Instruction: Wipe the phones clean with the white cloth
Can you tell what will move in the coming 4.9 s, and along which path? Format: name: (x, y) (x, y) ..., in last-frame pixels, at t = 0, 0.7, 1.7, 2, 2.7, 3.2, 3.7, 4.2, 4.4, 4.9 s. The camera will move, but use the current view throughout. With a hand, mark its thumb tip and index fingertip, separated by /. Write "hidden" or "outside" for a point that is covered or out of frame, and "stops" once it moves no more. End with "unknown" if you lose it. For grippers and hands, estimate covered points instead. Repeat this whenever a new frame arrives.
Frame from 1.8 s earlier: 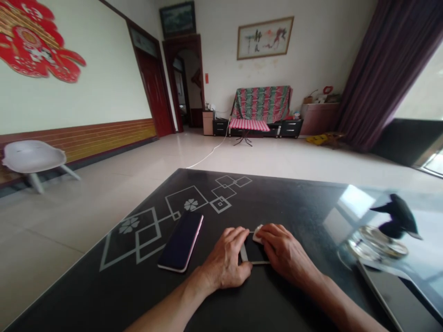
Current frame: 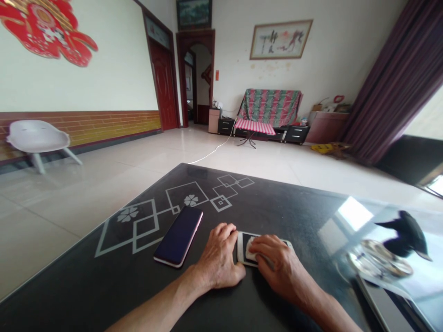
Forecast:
white cloth: (251, 249) (251, 244) (251, 232) (249, 232) (248, 232) (251, 232) (248, 240) (251, 247) (250, 252) (270, 242)
white smartphone: (267, 251) (271, 254) (273, 256) (274, 256) (273, 256) (274, 256) (274, 255) (273, 256) (273, 256) (270, 255)
left hand: (236, 265)/(243, 237) (244, 269)/(245, 239) (236, 259)/(243, 240) (236, 259)/(243, 239) (236, 259)/(243, 240) (236, 259)/(243, 239) (235, 256)/(243, 240) (234, 255)/(243, 239) (234, 255)/(242, 239) (247, 269)/(249, 234)
right hand: (262, 255)/(249, 254) (262, 257)/(244, 249) (257, 238)/(248, 232) (255, 243)/(242, 239) (256, 248)/(240, 243) (258, 246)/(243, 240) (257, 255)/(244, 253) (265, 264)/(251, 261) (265, 266)/(251, 265) (279, 249)/(266, 249)

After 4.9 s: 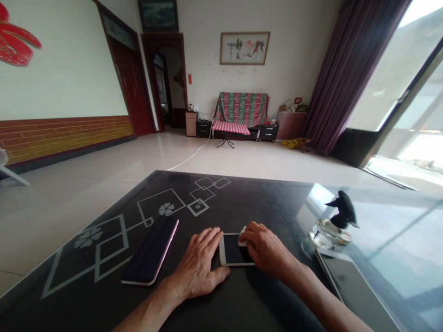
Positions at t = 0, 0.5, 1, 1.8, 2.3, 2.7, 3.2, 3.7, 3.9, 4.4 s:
white cloth: (243, 237) (230, 239) (252, 234) (250, 233) (226, 236) (252, 234) (221, 246) (253, 239) (246, 239) (225, 239)
left hand: (223, 268)/(224, 233) (219, 269)/(225, 235) (218, 263)/(223, 233) stops
right hand: (251, 242)/(241, 244) (238, 251)/(228, 250) (259, 237)/(252, 237) (255, 237)/(249, 237) (233, 255)/(220, 253) (258, 238)/(252, 239) (231, 259)/(221, 263) (260, 240)/(256, 245) (254, 245)/(247, 246) (232, 257)/(221, 259)

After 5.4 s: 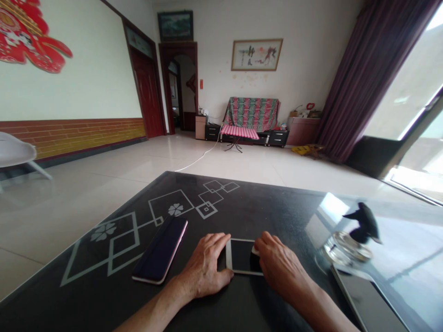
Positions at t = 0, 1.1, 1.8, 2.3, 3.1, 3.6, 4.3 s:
white cloth: (255, 249) (247, 254) (251, 253) (247, 250) (246, 251) (255, 250) (244, 245)
left hand: (227, 272)/(230, 236) (226, 272)/(234, 241) (226, 272)/(235, 242) (226, 271)/(236, 244) (226, 271)/(235, 245) (226, 271)/(235, 245) (226, 271)/(233, 241)
right hand: (268, 255)/(259, 256) (258, 261)/(249, 260) (262, 258)/(255, 258) (258, 258)/(250, 258) (257, 257)/(250, 257) (264, 254)/(258, 255) (253, 255)/(245, 258)

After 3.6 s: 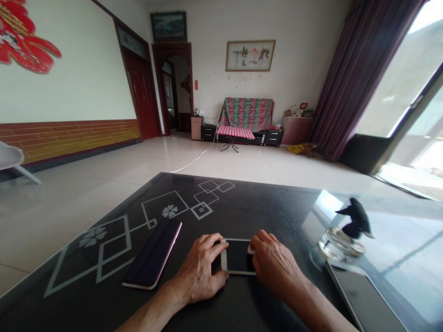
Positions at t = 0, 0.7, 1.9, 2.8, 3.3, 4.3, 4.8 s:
white cloth: (251, 249) (240, 245) (230, 242) (229, 258) (233, 256) (230, 248) (253, 257)
left hand: (221, 273)/(230, 245) (221, 272)/(228, 241) (218, 271)/(225, 234) stops
right hand: (259, 254)/(254, 255) (248, 254)/(240, 258) (240, 263)/(223, 260) (240, 272)/(231, 276) (243, 265)/(235, 267) (236, 259)/(229, 264) (265, 260)/(255, 259)

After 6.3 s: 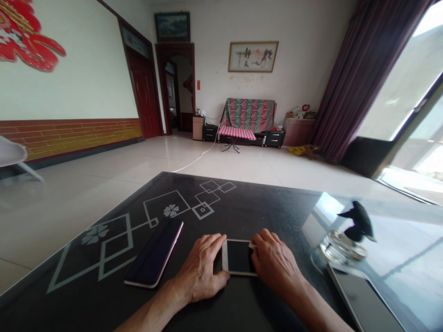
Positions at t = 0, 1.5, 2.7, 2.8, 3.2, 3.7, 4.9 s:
white cloth: (252, 244) (233, 246) (238, 239) (242, 238) (237, 239) (232, 254) (237, 249)
right hand: (258, 249)/(254, 252) (240, 256)/(230, 259) (243, 251)/(234, 252) (248, 247)/(238, 246) (243, 256)/(231, 254) (245, 262)/(231, 263) (247, 258)/(236, 259)

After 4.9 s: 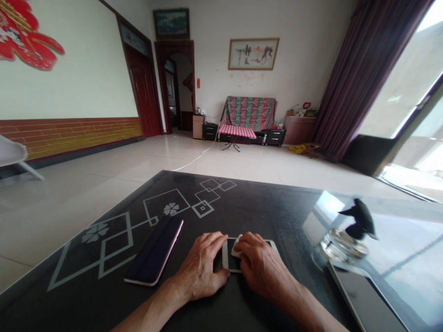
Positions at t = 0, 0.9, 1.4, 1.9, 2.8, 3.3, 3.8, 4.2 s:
white cloth: (237, 247) (240, 253) (249, 239) (240, 252) (240, 259) (250, 249) (247, 251) (255, 251)
right hand: (248, 256)/(236, 257) (251, 260)/(241, 259) (258, 247)/(250, 247) (250, 259)/(242, 260) (252, 264)/(243, 264) (261, 255)/(252, 255) (258, 255)/(248, 254) (262, 259)/(251, 256)

